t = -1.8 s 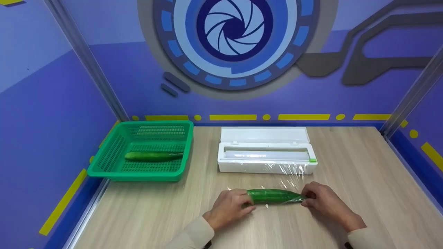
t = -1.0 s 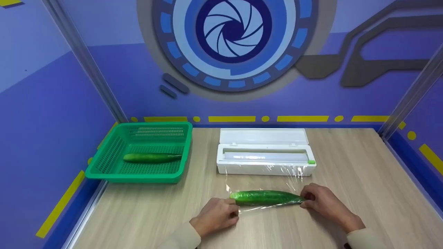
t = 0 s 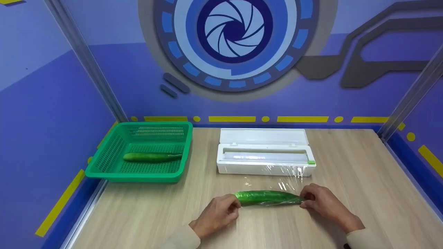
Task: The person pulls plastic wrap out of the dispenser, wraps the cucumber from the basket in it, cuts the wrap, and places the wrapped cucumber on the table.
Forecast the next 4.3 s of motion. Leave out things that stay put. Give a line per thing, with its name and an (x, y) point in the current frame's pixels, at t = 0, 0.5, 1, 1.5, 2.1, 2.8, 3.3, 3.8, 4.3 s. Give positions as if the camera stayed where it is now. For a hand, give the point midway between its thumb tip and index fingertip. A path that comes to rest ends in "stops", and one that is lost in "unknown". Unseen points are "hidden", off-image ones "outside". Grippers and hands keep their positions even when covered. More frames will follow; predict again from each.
left hand: (241, 211) (241, 199) (239, 193) (238, 194) (237, 192) (240, 196) stops

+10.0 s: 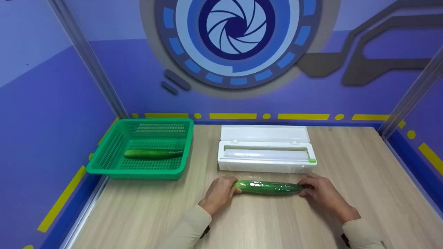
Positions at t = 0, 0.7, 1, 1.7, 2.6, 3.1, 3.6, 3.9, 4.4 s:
right hand: (299, 192) (300, 194) (301, 193) (301, 193) (305, 186) (314, 162) (310, 159) stops

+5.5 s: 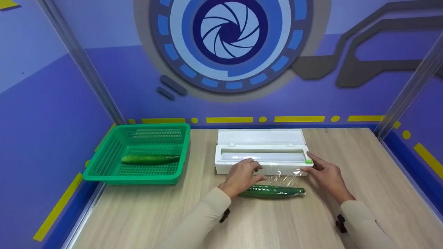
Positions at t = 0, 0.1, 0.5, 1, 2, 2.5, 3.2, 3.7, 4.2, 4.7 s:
small green cutter slider: (309, 161) (309, 161) (309, 161) (309, 161) (308, 161) (308, 161) (307, 161) (306, 161) (298, 162) (289, 162)
left hand: (266, 176) (270, 174) (286, 161) (300, 158) (308, 162) (306, 163) (306, 163) (305, 163) (296, 163) (293, 163)

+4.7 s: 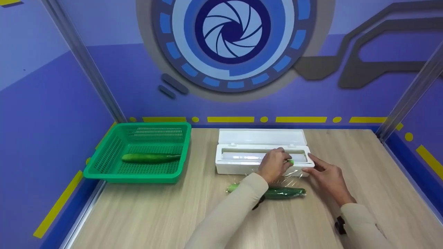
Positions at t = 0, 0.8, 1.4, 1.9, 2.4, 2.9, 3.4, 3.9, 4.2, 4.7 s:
small green cutter slider: (290, 162) (286, 162) (268, 162) (265, 161) (262, 162) (245, 161) (245, 160) (245, 161) (240, 160) (233, 160)
left hand: (293, 164) (290, 164) (273, 162) (269, 162) (266, 163) (250, 162) (249, 163) (246, 163) (243, 162) (236, 162)

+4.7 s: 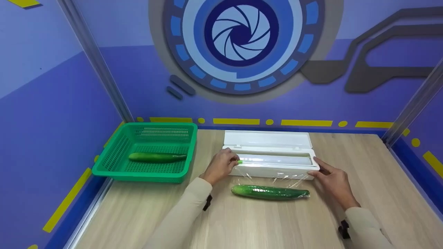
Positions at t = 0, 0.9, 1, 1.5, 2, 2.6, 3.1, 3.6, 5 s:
small green cutter slider: (239, 162) (229, 161) stops
left hand: (241, 164) (230, 163) (227, 163) (234, 163) (235, 167) (237, 171) (237, 175) (236, 179) (238, 193)
right hand: (314, 167) (314, 166) (314, 167) (314, 167) (312, 171) (310, 176) (313, 179) (315, 183) (309, 203)

